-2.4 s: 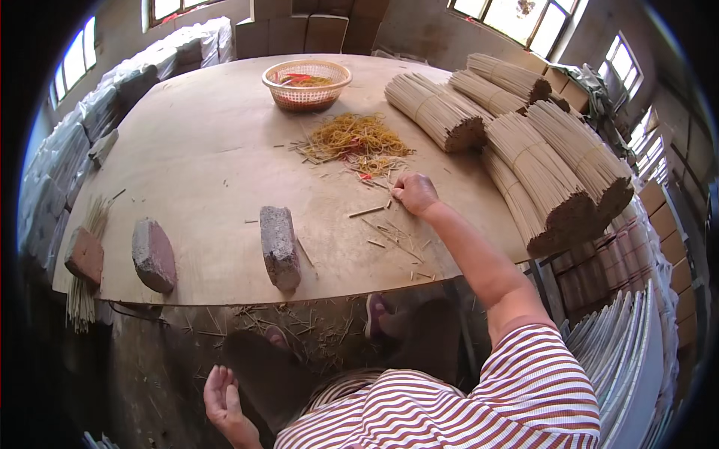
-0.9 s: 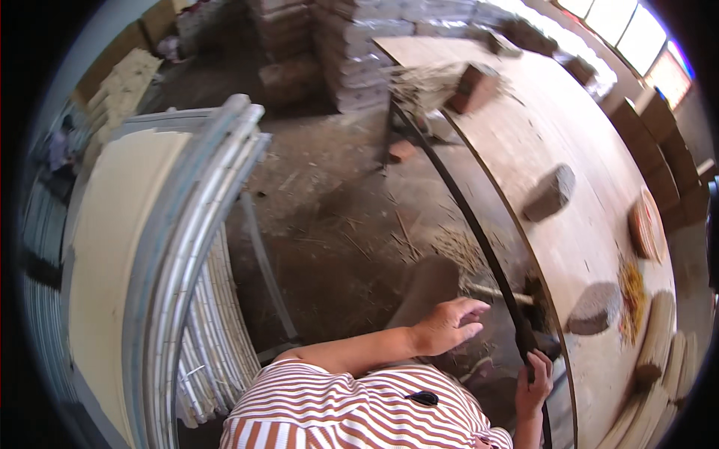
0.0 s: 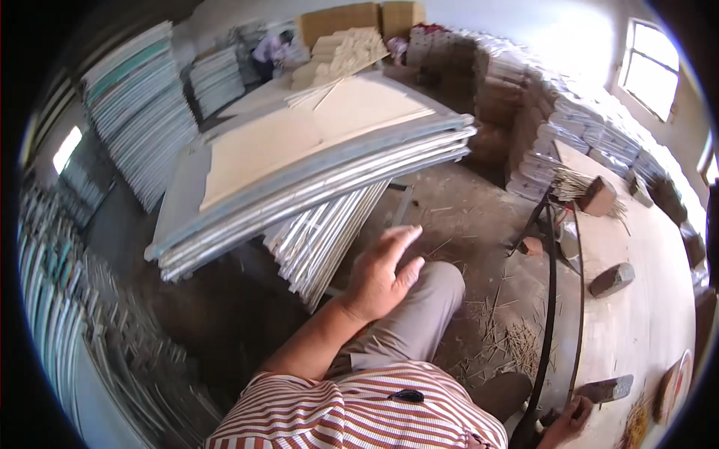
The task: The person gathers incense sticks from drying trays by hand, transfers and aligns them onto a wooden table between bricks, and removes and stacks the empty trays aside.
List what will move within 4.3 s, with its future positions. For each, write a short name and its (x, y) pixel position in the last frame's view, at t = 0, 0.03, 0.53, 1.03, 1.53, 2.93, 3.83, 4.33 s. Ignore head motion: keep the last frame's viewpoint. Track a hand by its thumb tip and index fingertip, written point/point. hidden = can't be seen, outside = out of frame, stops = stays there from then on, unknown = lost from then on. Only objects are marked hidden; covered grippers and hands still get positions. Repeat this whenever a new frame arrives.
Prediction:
large bunch of tan incense sticks: (315, 137) (315, 137) (315, 137) (315, 137) (315, 137) (311, 161) (322, 158) (318, 157)
left hand: (421, 263)/(419, 233) (410, 259)/(405, 229) (218, 201)/(192, 187) (227, 206)/(194, 199) (232, 204)/(199, 192) (340, 159)/(333, 136) (319, 145)/(310, 107) (262, 175)/(258, 130)
right hand: (576, 398)/(583, 398) (577, 398)/(584, 396) (536, 337)/(542, 332) (378, 171)/(391, 146) (374, 153)/(379, 140) (305, 90)/(313, 81) (325, 113)/(346, 118) (374, 141)/(349, 106)

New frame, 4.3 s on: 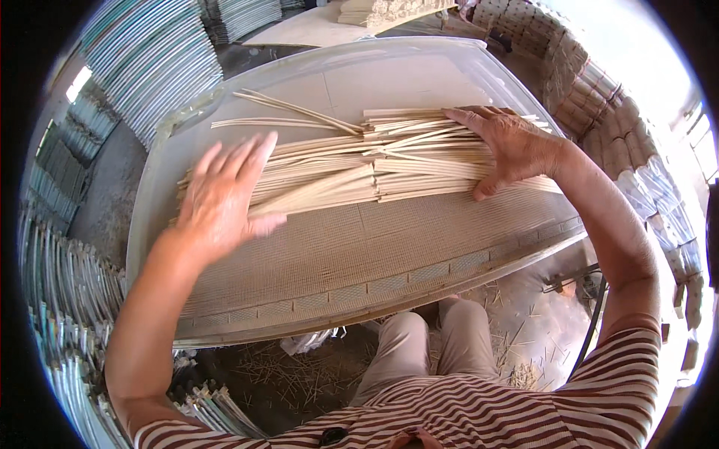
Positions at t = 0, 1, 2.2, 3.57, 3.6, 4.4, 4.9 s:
large bunch of tan incense sticks: (371, 166) (374, 169) (181, 119) (628, 388) stops
left hand: (273, 230)/(266, 134) (360, 189)/(364, 146) (160, 69)/(169, 67) (623, 377)/(619, 362) (622, 376)/(619, 359) (597, 438)/(627, 419) (663, 288)/(661, 275)
right hand: (484, 201)/(453, 109) (504, 188)/(475, 142) (176, 137)/(185, 83) (623, 368)/(616, 358) (623, 369)/(616, 358) outside outside

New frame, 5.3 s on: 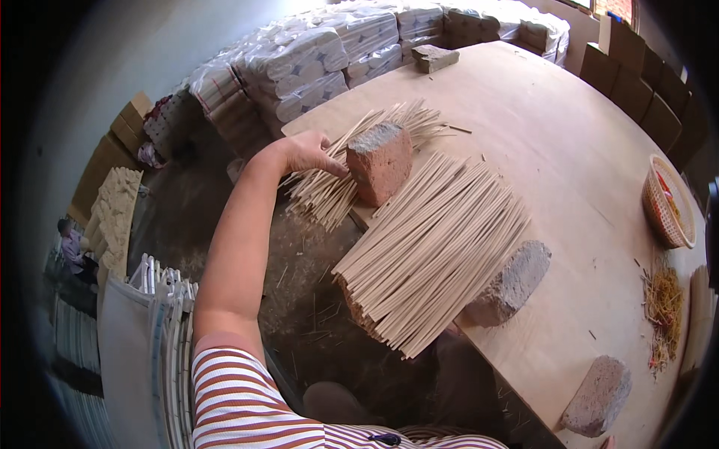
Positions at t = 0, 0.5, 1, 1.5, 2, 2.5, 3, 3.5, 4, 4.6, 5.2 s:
small handful of incense sticks: hidden hidden hidden hidden hidden (334, 148) (363, 111) (353, 118) (308, 84) (400, 197) hidden
left hand: (342, 177)/(332, 158) (344, 180)/(338, 161) (341, 151)/(326, 135) (338, 160)/(333, 158) (344, 177)/(346, 157) (333, 163)/(330, 151) (325, 140)/(324, 134) (317, 125)/(321, 119) (293, 114)/(295, 108) (373, 225)/(379, 215) (310, 418)/(303, 389)
right hand: outside/(605, 444) (590, 444)/(599, 444) (590, 440)/(600, 441) (594, 432)/(604, 436) (597, 436)/(606, 442) (599, 439)/(608, 444) (590, 438)/(604, 440) (584, 447)/(601, 439) (590, 445)/(604, 430) (597, 444)/(609, 432) (597, 437)/(608, 428)

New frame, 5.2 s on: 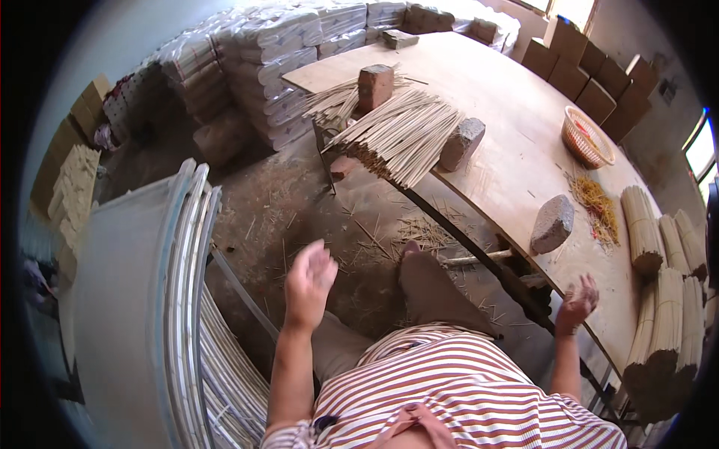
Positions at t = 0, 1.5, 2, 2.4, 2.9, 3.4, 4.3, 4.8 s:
mesh drying tray with grey-blue frame: (126, 314) (130, 391) hidden hidden hidden hidden hidden hidden
left hand: (333, 264)/(322, 244) (219, 413)/(205, 403) outside unknown
right hand: (574, 285)/(580, 276) (173, 251)/(164, 241) (165, 236)/(163, 224) outside unknown

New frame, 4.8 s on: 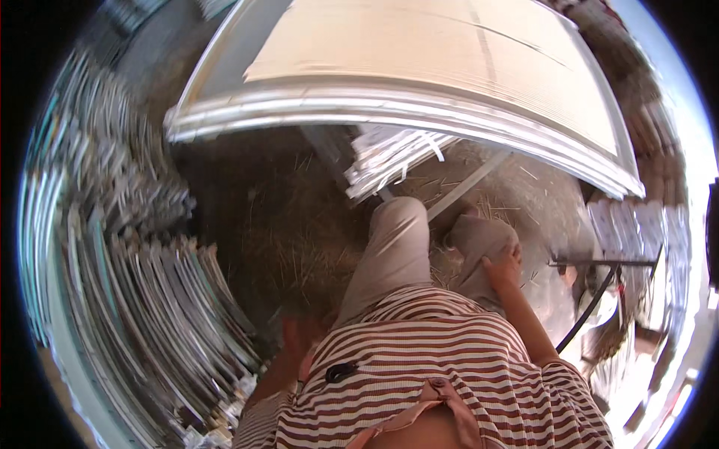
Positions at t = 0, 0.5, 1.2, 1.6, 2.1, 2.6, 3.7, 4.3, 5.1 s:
large bunch of tan incense sticks: (461, 45) (461, 45) (461, 45) (461, 45) (461, 45) (436, 45) (465, 47) (414, 27) outside
left hand: (333, 317)/(330, 304) (332, 314)/(331, 302) (328, 308)/(328, 297) (313, 172)/(313, 145) (496, 125)/(494, 71) (495, 121)/(494, 73) (446, 74)/(461, 13) (449, 81)/(447, 32) outside
right hand: (484, 261)/(514, 237) (486, 253)/(514, 230) (473, 243)/(491, 224) (510, 155)/(532, 127) outside outside (534, 86)/(536, 58) (572, 83)/(564, 62) outside

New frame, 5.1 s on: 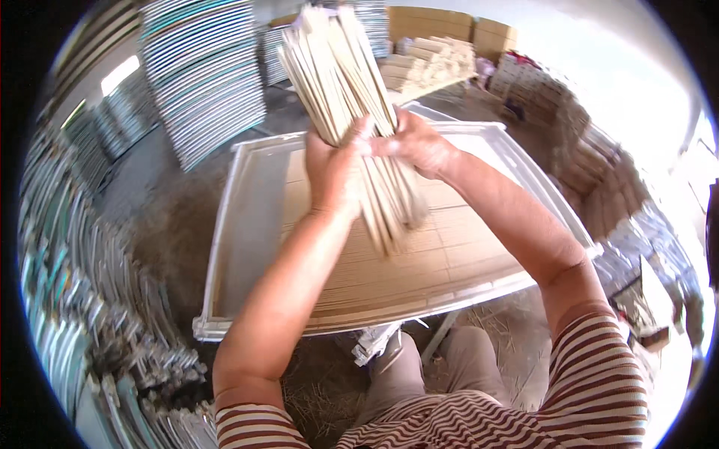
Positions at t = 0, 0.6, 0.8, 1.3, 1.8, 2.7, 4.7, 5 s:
large bunch of tan incense sticks: (354, 129) (473, 161) (616, 304) (654, 386) (647, 365) stops
mesh drying tray with white frame: (382, 222) (382, 222) (382, 222) (382, 222) (382, 222) (397, 129) hidden hidden
left hand: (364, 121)/(351, 113) (464, 140)/(453, 146) (611, 307)/(603, 298) (644, 383)/(637, 374) (452, 359)/(453, 345) (476, 351)/(482, 312) outside (369, 406)/(361, 407)
right hand: (360, 149)/(355, 121) (474, 258)/(480, 174) (581, 344)/(597, 311) (649, 383)/(637, 376) (574, 347)/(567, 324) (642, 211)/(636, 209) (376, 437)/(362, 399) (456, 327)/(450, 300)

